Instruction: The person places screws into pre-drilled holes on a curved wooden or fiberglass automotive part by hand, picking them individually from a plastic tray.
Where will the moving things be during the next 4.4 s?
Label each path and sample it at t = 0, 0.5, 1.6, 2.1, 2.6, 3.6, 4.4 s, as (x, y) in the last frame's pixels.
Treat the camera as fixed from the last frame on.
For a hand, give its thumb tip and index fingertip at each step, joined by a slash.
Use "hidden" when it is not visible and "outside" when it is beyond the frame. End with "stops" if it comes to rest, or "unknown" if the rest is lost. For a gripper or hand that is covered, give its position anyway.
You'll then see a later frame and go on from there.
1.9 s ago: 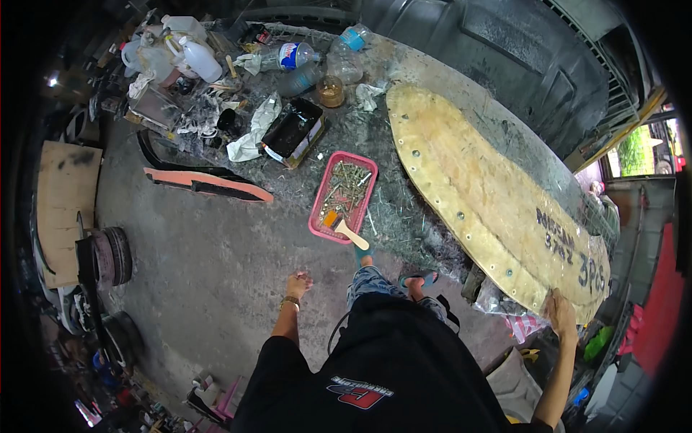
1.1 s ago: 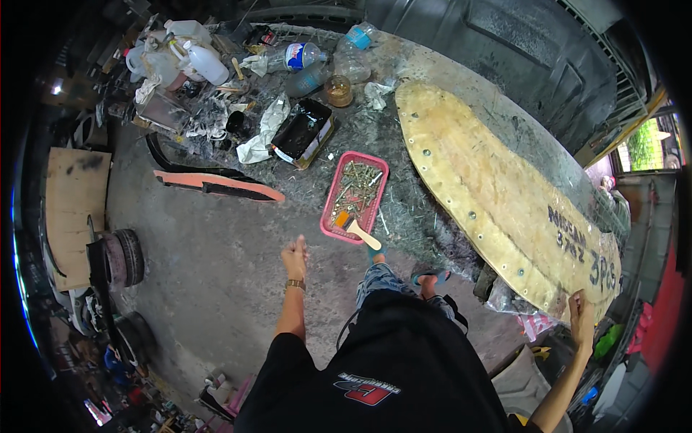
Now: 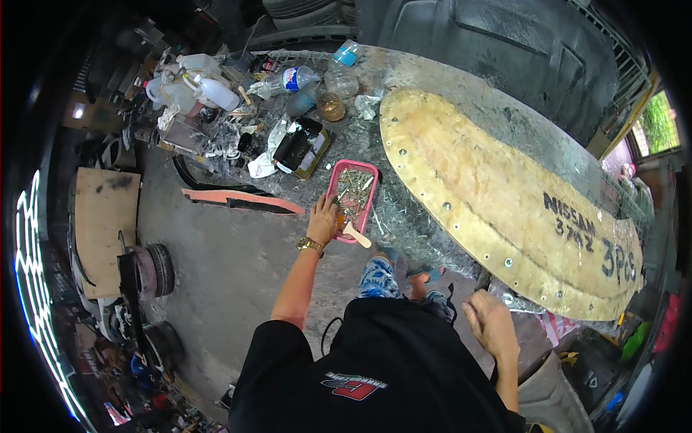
left hand: (339, 217)/(337, 208) (355, 205)/(360, 200) (355, 200)/(372, 188) (350, 211)/(361, 200) (359, 215)/(369, 200) (348, 203)/(358, 189) (367, 189)/(367, 193)
right hand: (466, 310)/(472, 307) (417, 297)/(423, 297) (399, 291)/(404, 293) (404, 294)/(409, 296) (404, 297)/(408, 298) stops

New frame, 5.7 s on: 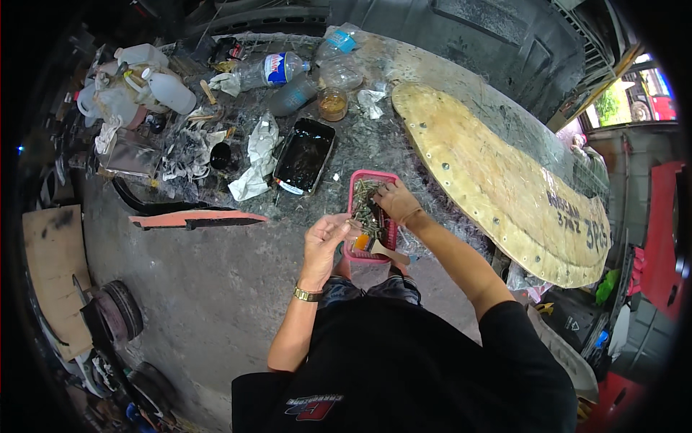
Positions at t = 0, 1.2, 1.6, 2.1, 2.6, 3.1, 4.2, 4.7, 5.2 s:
metal screw: (354, 223) (321, 230) (321, 231) (330, 233) (327, 245) (372, 227) (368, 231) (373, 231) (376, 224)
small metal washer and nut: hidden hidden (371, 192) (375, 202) (380, 213) (386, 226) (380, 225) (380, 231) (389, 228)
left hand: (347, 225)/(350, 218) (313, 230)/(313, 226) (313, 236)/(314, 230) (322, 232)/(326, 226) (329, 230)/(337, 228) (365, 234)/(364, 224) (362, 229)/(357, 239) (366, 225)/(362, 240) (369, 225)/(368, 229)
right hand: (384, 204)/(380, 200) (362, 200)/(366, 196) (370, 200)/(374, 196) (371, 205)/(375, 206) (388, 203)/(390, 201) (389, 225)/(388, 231) (378, 233)/(379, 236) (380, 234)/(383, 234) (388, 231)/(390, 230)

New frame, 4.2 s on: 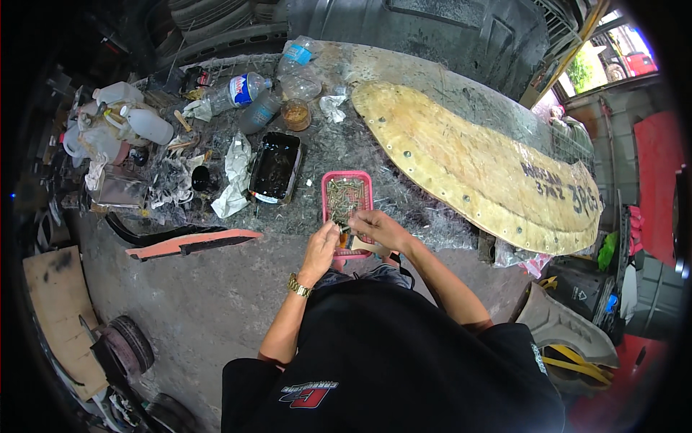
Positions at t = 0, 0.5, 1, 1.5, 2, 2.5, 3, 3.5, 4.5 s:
metal screw: (342, 228) (346, 228) (348, 221) (345, 220) (359, 222) (344, 219) hidden hidden (567, 273)
small metal washer and nut: (351, 221) (352, 226) (361, 223) (357, 220) (365, 220) (421, 263) (459, 294) (485, 315) (571, 274)
left hand: (335, 228)/(334, 238) (338, 224)/(338, 238) (341, 222)/(341, 227) (335, 213)/(338, 229) (358, 230)/(353, 214) (337, 227)/(333, 216) (401, 263)/(394, 257) (468, 299)/(470, 296) (570, 272)/(567, 270)
right hand: (350, 228)/(353, 231) (352, 230)/(356, 229) (360, 226)/(362, 225) (358, 224)/(360, 221) (365, 222)/(365, 220) (360, 218)/(358, 211) (395, 255)/(392, 259) (486, 316)/(481, 316) (573, 275)/(569, 277)

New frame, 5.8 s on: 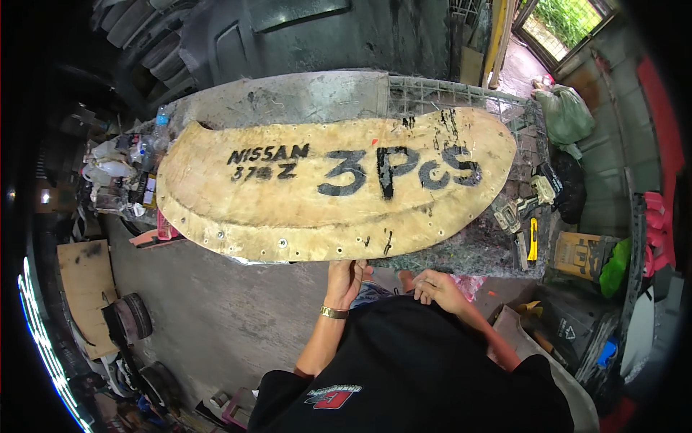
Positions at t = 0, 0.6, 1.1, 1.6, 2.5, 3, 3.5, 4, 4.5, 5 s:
left hand: (353, 249)/(353, 243) (358, 259)/(361, 255) (352, 263)/(359, 256) (345, 248)/(355, 248) (350, 243)/(354, 237) (349, 242)/(354, 234) (344, 243)/(348, 235) (349, 243)/(353, 232) (350, 242)/(355, 236) (347, 240)/(355, 230)
right hand: (420, 284)/(415, 285) (409, 284)/(407, 285) (405, 281)/(403, 284) (411, 284)/(411, 281) (360, 229)/(366, 222) (377, 224)/(369, 221) (393, 233)/(385, 229) (363, 236)/(359, 226) (363, 239)/(360, 231) (355, 235)/(369, 227)

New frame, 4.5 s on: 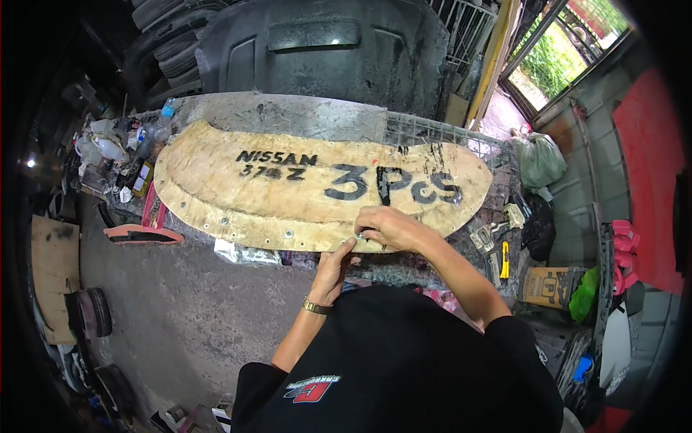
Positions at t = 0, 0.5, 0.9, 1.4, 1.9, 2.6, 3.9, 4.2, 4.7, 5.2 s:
left hand: (351, 240)/(355, 237) (350, 238)/(355, 232) (351, 238)/(356, 232) (351, 239)/(356, 233) (353, 238)/(359, 234) (351, 240)/(368, 242) (340, 271)/(353, 268) (262, 314)/(257, 323) (202, 280)/(215, 290) (157, 239)/(157, 242)
right hand: (365, 237)/(362, 230) (358, 233)/(370, 229) (377, 231)/(370, 225) (377, 229)/(370, 227) (377, 228)/(376, 225) (364, 233)/(370, 228) (386, 241)/(394, 236) (377, 356)/(375, 358) (338, 329)/(336, 331) (281, 334)/(281, 335)

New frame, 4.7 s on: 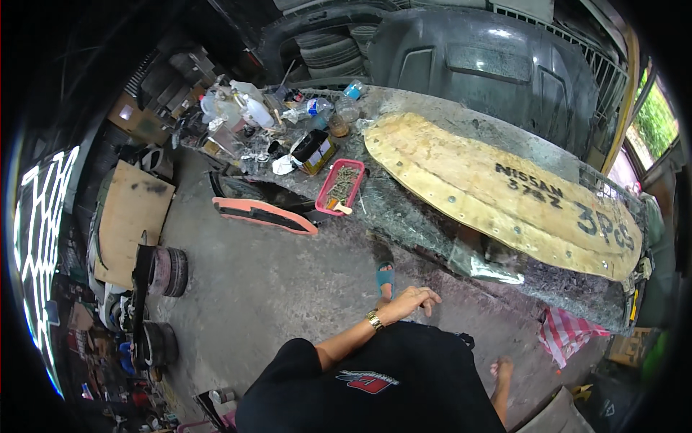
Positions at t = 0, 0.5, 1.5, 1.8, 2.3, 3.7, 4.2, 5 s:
left hand: (429, 291)/(436, 303) (355, 229)/(350, 233) (336, 205)/(337, 198) (335, 207)/(336, 198) (336, 201)/(337, 192) (349, 184)/(346, 173) (350, 182)/(352, 173) (369, 222)/(368, 217)
right hand: (500, 356)/(496, 359) (449, 356)/(446, 357) (448, 330)/(445, 332) (448, 327)/(445, 330) (442, 331)/(439, 333) (447, 329)/(444, 332) (446, 328)/(443, 330) (378, 225)/(381, 230)

